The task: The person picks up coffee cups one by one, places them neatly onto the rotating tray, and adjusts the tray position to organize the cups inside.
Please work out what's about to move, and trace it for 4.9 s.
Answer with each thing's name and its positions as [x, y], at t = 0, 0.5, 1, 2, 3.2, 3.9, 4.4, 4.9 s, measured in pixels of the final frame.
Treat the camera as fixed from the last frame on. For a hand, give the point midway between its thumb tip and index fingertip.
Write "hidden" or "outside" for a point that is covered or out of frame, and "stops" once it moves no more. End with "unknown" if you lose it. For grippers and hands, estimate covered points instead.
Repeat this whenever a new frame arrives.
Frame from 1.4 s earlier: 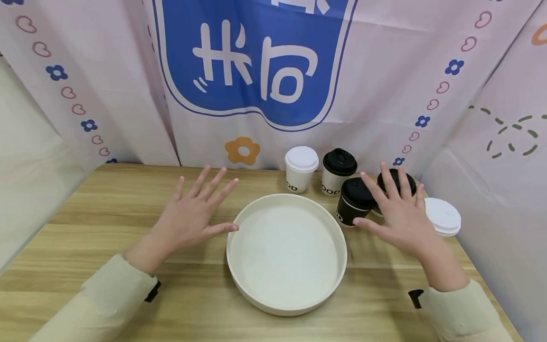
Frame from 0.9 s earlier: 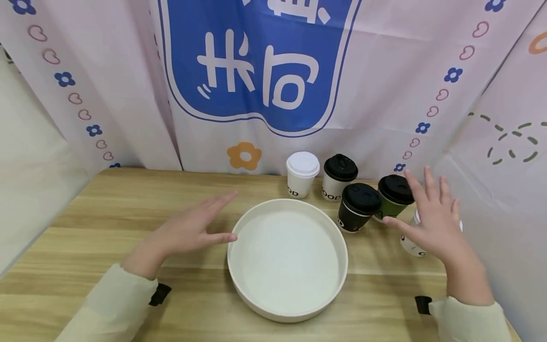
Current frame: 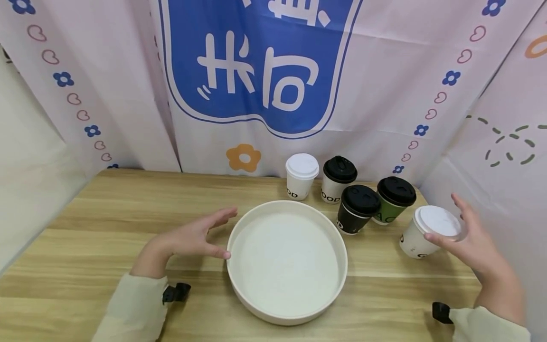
white cup with white lid: [429, 232] [429, 232] [432, 237] [428, 235] [411, 236] [390, 241] [377, 244] [357, 246]
right hand: [432, 211] [432, 217] [428, 217] [423, 221] [403, 223] [382, 230] [373, 235] [352, 239]

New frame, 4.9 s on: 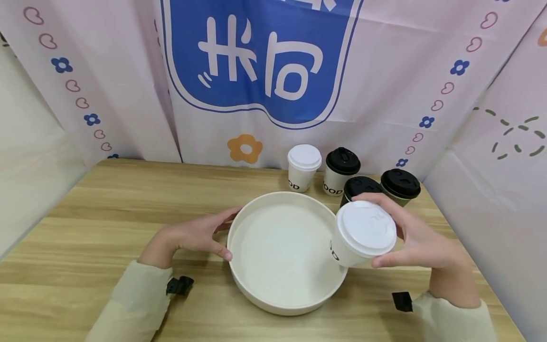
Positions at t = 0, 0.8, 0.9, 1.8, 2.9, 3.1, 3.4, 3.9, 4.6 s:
white cup with white lid: [362, 235] [324, 248] [321, 249] [298, 266] [291, 273] stops
right hand: [356, 230] [319, 244] [315, 247] [291, 263] [283, 270] [283, 271] [284, 271] [299, 256] [366, 206]

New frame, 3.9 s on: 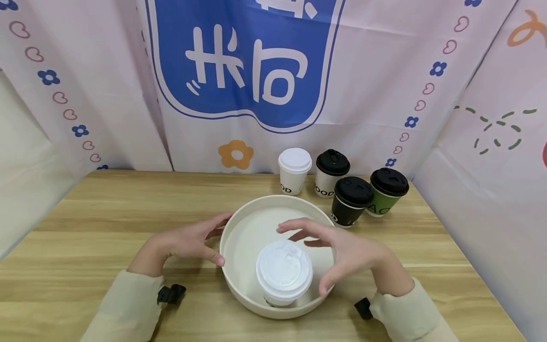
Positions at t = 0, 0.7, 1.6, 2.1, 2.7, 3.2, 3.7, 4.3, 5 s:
green cup with black lid: [385, 193] [385, 193] [385, 193] [385, 193] [385, 193] [385, 193] [385, 194] [389, 196] [405, 201]
right hand: [290, 255] [355, 202] [400, 171] [394, 176] [389, 180] [384, 182] [381, 183] [382, 184] [397, 191]

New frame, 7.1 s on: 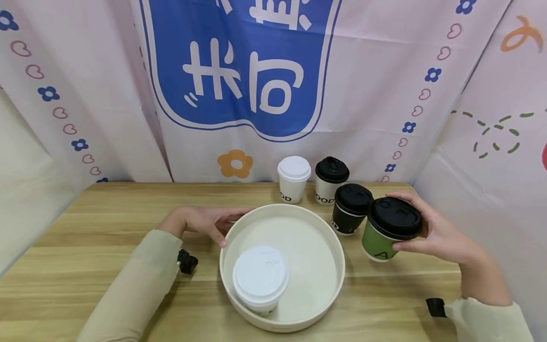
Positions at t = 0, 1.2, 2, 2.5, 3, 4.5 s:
green cup with black lid: [390, 229] [383, 232] [383, 233] [382, 233] [383, 233] [324, 250]
left hand: [238, 226] [215, 261] [224, 265] [224, 254] [224, 248] [223, 247]
right hand: [383, 220] [376, 223] [376, 223] [376, 223] [376, 224] [318, 245]

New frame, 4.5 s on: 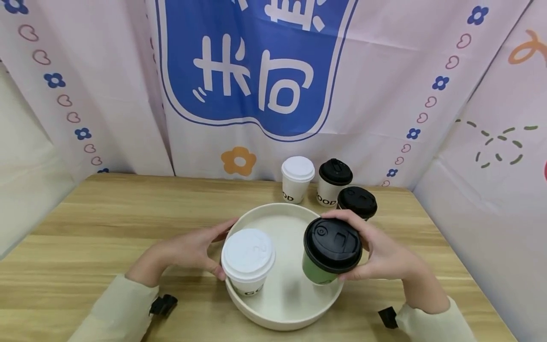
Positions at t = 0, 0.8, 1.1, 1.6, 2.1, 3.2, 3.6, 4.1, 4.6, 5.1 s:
green cup with black lid: [330, 251] [305, 276] [303, 279] [299, 284] stops
right hand: [324, 246] [299, 270] [296, 275] [292, 281] [294, 282] [340, 239] [365, 214] [374, 199] [365, 198] [356, 202]

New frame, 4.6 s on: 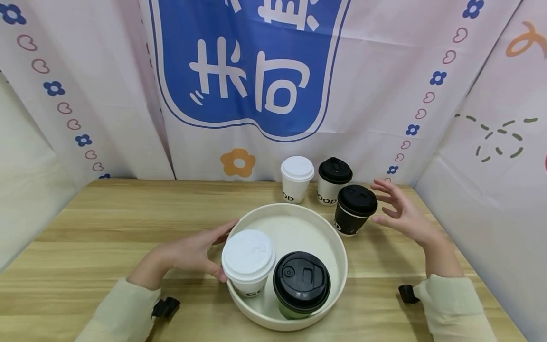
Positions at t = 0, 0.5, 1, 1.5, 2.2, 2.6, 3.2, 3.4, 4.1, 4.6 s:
black cup with black lid: [354, 210] [354, 210] [354, 210] [354, 212] [362, 212] [370, 209] [379, 207] [381, 207] stops
left hand: [228, 245] [228, 245] [228, 245] [228, 245] [228, 245] [229, 245] [228, 245] [228, 245] [219, 248] [221, 265]
right hand: [365, 197] [355, 201] [350, 201] [348, 204] [356, 202] [363, 199] [373, 198] [375, 197] [377, 198] [372, 199]

